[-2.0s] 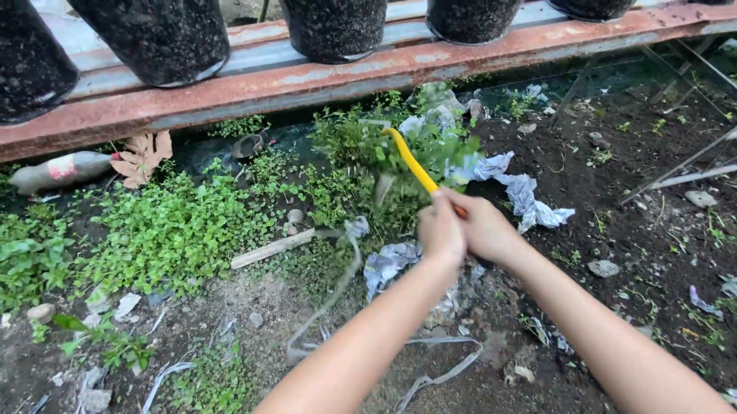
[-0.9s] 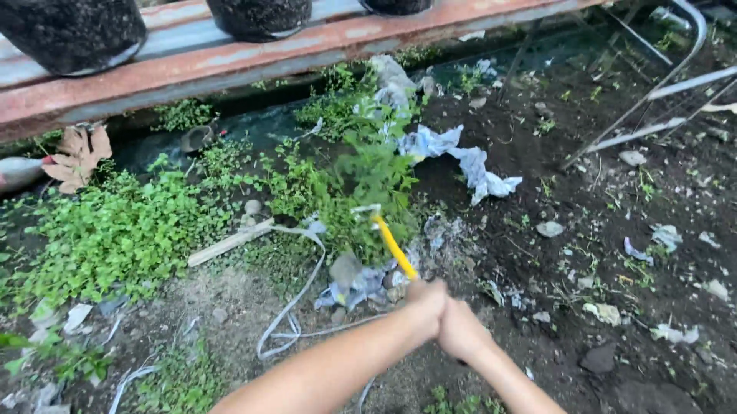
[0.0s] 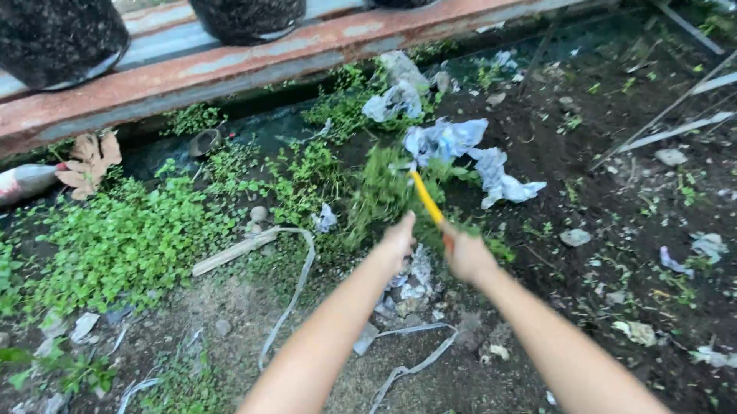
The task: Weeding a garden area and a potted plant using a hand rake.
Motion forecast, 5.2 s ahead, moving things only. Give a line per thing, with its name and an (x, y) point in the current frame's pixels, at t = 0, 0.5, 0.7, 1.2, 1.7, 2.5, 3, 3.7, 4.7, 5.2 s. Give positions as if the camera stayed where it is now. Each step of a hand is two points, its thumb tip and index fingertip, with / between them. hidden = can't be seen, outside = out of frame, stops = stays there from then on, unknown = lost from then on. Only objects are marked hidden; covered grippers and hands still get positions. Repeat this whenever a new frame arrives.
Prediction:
yellow hand rake with orange grip: (428, 204) (438, 264) (436, 260) (381, 130) (400, 210) (394, 280) (358, 188) (385, 252) (494, 206) hidden
large tangled clump of weeds: (386, 193) (390, 246) (365, 255) (302, 130) (365, 184) (349, 257) (297, 190) (342, 224) (358, 185) hidden
long gray plastic strip: (294, 299) (294, 299) (294, 299) (294, 299) (294, 299) (282, 304) (261, 277) (280, 288) (196, 327) hidden
dirty crumpled printed paper: (394, 282) (361, 303) (354, 330) (336, 306) stops
left hand: (411, 212)/(409, 225) (477, 286)/(478, 296) (494, 273)/(485, 284) (363, 161)/(378, 176) (412, 238)/(414, 250) (447, 320)/(441, 328) (423, 227)/(415, 235) (424, 287)/(405, 294) (480, 342)/(483, 340) (667, 336)/(658, 338)
right hand: (448, 242)/(442, 219) (482, 334)/(474, 326) (498, 326)/(468, 289) (406, 180)/(401, 146) (411, 267)/(414, 262) (423, 349)/(414, 323) (404, 266)/(392, 231) (397, 311)/(389, 279) (594, 284)/(545, 223) unknown

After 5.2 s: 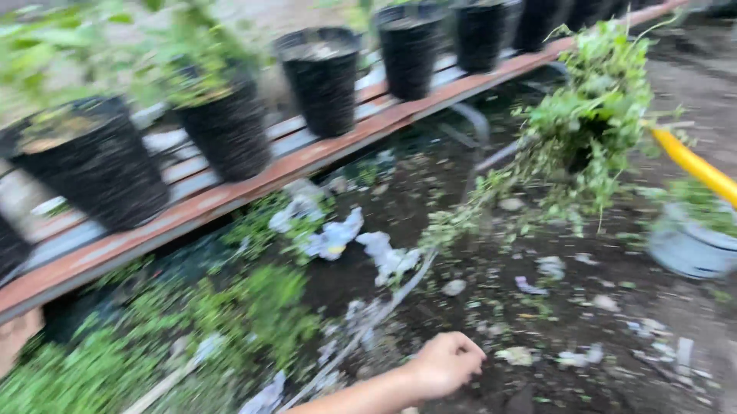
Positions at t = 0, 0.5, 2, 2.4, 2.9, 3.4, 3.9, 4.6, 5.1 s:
yellow hand rake with orange grip: hidden hidden outside outside outside (667, 180) (516, 266) (709, 217) outside
large tangled clump of weeds: hidden hidden outside outside (732, 183) (630, 150) (449, 249) (631, 183) outside
left hand: (476, 359)/(479, 361) (558, 276)/(560, 278) (630, 292)/(631, 293) (602, 298)/(602, 299) (573, 299)/(575, 299) (524, 296)/(526, 296) (441, 359)/(441, 355) (502, 317)/(503, 313) (719, 210)/outside

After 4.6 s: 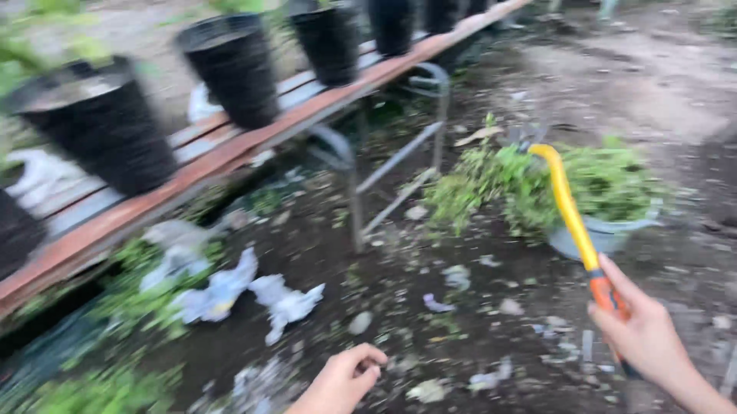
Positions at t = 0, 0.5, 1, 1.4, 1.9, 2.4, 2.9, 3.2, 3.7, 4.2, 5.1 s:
yellow hand rake with orange grip: (570, 213) (652, 195) (644, 190) (687, 159) (672, 162) (425, 296) (188, 334) (156, 397) outside outside (214, 313)
large tangled clump of weeds: (501, 184) (602, 165) (582, 179) (579, 189) (560, 198) (560, 198) hidden hidden hidden hidden hidden
bunch of leafy weed stems: (109, 393) (109, 393) (109, 393) (109, 393) (109, 393) (109, 393) (109, 393) outside outside outside (156, 336)
left hand: (376, 371)/(380, 364) (577, 205)/(591, 187) (614, 193)/(626, 173) (608, 236)/(611, 203) (574, 223)/(586, 210) (322, 308)/(327, 303) outside outside outside outside (200, 352)/(167, 335)
right hand: (589, 313)/(603, 266) (640, 270)/(667, 232) (629, 259)/(656, 227) (655, 239)/(694, 205) (641, 242)/(679, 205) (457, 356)/(453, 340) (229, 374)/(217, 344) outside/(176, 406) outside outside (242, 365)/(248, 341)

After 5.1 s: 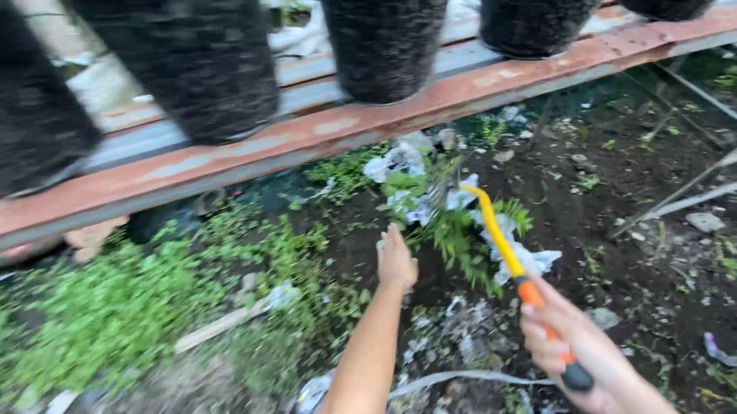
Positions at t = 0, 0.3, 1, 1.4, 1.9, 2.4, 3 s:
yellow hand rake with orange grip: (497, 236) (589, 219) (489, 284) (510, 271) (660, 330) (641, 299) (509, 350)
bunch of leafy weed stems: (466, 236) (436, 235) (279, 259) (416, 190) (418, 171) (374, 204) (322, 252)
left hand: (413, 259)/(390, 227) (396, 261)/(400, 261) (307, 296)/(300, 298) (391, 228)/(385, 226) (419, 224)/(388, 189) (370, 246)/(372, 247) (301, 305)/(295, 315)
right hand: (532, 311)/(521, 284) (600, 320)/(601, 270) (501, 366)/(516, 314) (517, 353)/(530, 308) outside/(688, 388) (631, 412)/(659, 366) outside/(547, 402)

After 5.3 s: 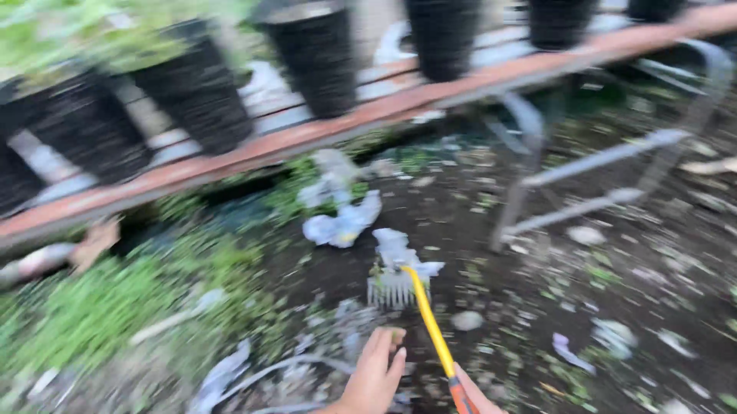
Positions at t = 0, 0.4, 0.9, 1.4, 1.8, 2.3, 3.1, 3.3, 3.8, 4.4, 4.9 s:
yellow hand rake with orange grip: (431, 324) (266, 319) (190, 249) (240, 273) (224, 328) (232, 381) (213, 268) (258, 258) (265, 329) (237, 405) (175, 399)
small clump of fine weeds: (230, 265) (230, 265) (230, 265) (248, 282) (238, 323) (231, 352) (216, 262) (255, 250) (264, 308) (236, 370) (176, 361)
dirty crumpled printed paper: (225, 374) (225, 374) (225, 374) (225, 374) (225, 374) outside outside stops
left hand: (406, 354)/(403, 335) (289, 376)/(292, 362) (218, 340)/(235, 350) (200, 353)/(221, 358) (233, 357)/(256, 363) (257, 412)/outside (230, 380)/(255, 387) (237, 379)/(254, 380) (243, 377)/(258, 378) outside outside
right hand: (444, 398)/(443, 367) (298, 368)/(294, 332) (210, 277)/(211, 259) (254, 307)/(254, 283) (238, 387)/(241, 352) outside (226, 291)/(230, 284) (262, 292)/(268, 272) (269, 388)/(278, 350) outside outside

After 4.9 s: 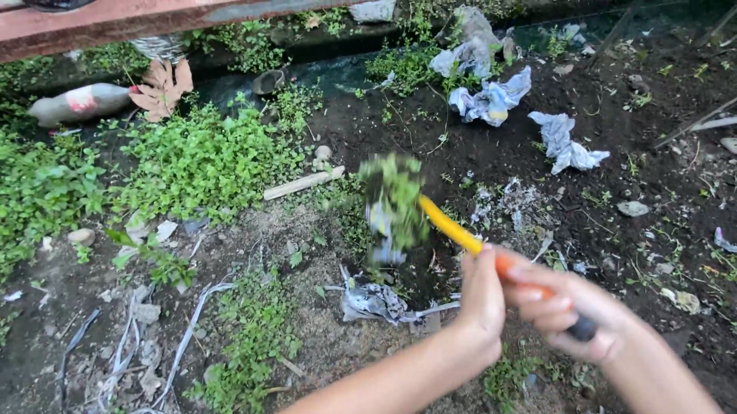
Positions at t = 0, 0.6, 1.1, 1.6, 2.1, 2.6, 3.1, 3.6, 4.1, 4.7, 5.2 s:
yellow hand rake with orange grip: (451, 229) (379, 172) (387, 236) (435, 282) (367, 176) (380, 240) (417, 265) (359, 219) (410, 277) (386, 156) (416, 271)
small clump of fine weeds: (394, 201) (353, 160) (357, 217) (385, 283) (337, 174) (358, 221) (379, 258) (342, 203) (380, 262) (366, 145) (393, 253)
left hand: (485, 250)/(495, 255) (458, 278)/(471, 284) (413, 301)/(437, 311) (462, 291)/(485, 306) (394, 239)/(423, 238) (404, 271)/(415, 280) (457, 297)/(462, 301) (386, 246)/(387, 253) (450, 315)/(444, 322) (374, 230)/(382, 234) (449, 297)/(460, 312)
right hand: (516, 268)/(491, 256) (408, 225)/(400, 188) (427, 305)/(415, 265) (487, 339)/(471, 303) (396, 233)/(390, 196) (413, 310)/(406, 267) (467, 342)/(453, 299) (387, 278)/(385, 245) (452, 362)/(447, 322) (404, 201)/(400, 167) (448, 344)/(446, 303)

